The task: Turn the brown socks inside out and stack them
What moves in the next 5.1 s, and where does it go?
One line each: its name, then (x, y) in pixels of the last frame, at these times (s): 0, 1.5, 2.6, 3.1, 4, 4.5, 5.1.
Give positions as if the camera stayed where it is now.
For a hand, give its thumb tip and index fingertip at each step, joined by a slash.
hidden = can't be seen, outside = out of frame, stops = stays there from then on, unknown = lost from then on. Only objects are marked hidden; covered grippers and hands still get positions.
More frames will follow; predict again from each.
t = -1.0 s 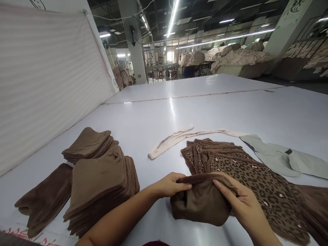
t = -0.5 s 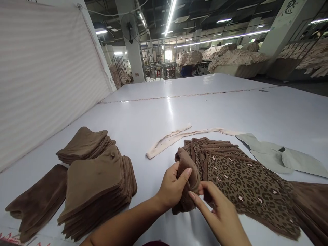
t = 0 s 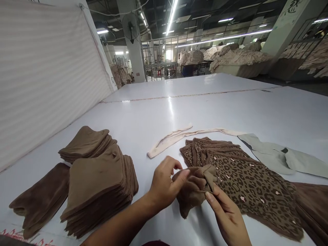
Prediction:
brown fabric sock piece: (195, 188) (192, 204) (181, 183) (178, 176) (183, 184) (197, 209) (189, 204)
left hand: (189, 175)/(184, 175) (186, 172)/(185, 180) (171, 156)/(172, 160) (196, 187)/(189, 194) (194, 185)/(191, 193) (196, 191)/(189, 197) (200, 189)/(193, 186)
right hand: (206, 192)/(203, 196) (207, 193)/(210, 206) (213, 197)/(215, 206) (196, 195)/(195, 201) (198, 187)/(193, 190) (209, 187)/(202, 187) (206, 188)/(201, 183)

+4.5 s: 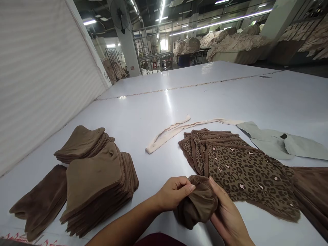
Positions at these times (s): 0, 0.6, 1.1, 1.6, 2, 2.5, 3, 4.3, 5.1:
brown fabric sock piece: (197, 202) (189, 197) (224, 148) (202, 139) (192, 196) (175, 182) (174, 181) stops
left hand: (195, 184)/(189, 190) (200, 182)/(192, 179) (160, 141)/(166, 136) (168, 167)/(176, 176) (161, 154)/(162, 159) (164, 179)/(165, 175) (186, 193)/(185, 197) (188, 195)/(187, 195) (188, 200)/(192, 198)

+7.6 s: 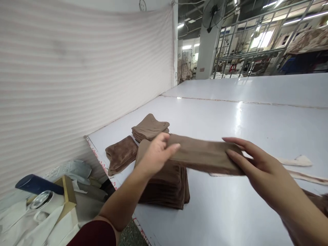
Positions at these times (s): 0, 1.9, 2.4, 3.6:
brown fabric sock piece: (202, 154) (165, 168) stops
left hand: (182, 144)/(175, 139) outside outside outside

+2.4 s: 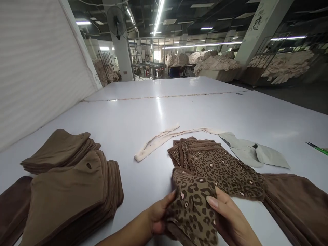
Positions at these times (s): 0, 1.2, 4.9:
leopard-print brown sock piece: (192, 205) (154, 193) (187, 210)
left hand: (178, 188)/(194, 208) (167, 207)/(165, 207) (170, 204)/(174, 194)
right hand: (209, 196)/(199, 188) (169, 200)/(167, 201) unknown

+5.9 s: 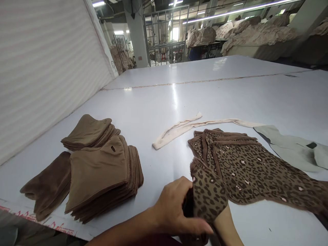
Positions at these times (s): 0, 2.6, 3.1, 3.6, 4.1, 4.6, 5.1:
leopard-print brown sock piece: (205, 197) hidden hidden (223, 213) (199, 202) (217, 186) (233, 211)

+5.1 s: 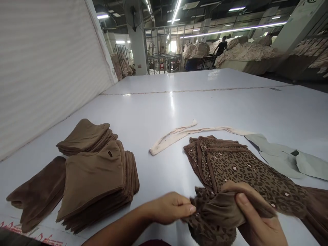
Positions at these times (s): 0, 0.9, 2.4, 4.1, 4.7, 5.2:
leopard-print brown sock piece: (223, 213) (210, 201) (228, 189) (217, 182) (214, 177) (212, 178)
left hand: (199, 208)/(187, 217) (186, 183)/(180, 187) (198, 193)/(186, 207) (208, 207)/(196, 193) (210, 212)/(202, 196) (202, 212)/(204, 211)
right hand: (236, 191)/(226, 187) (223, 190)/(225, 199) (229, 188)/(227, 182) unknown

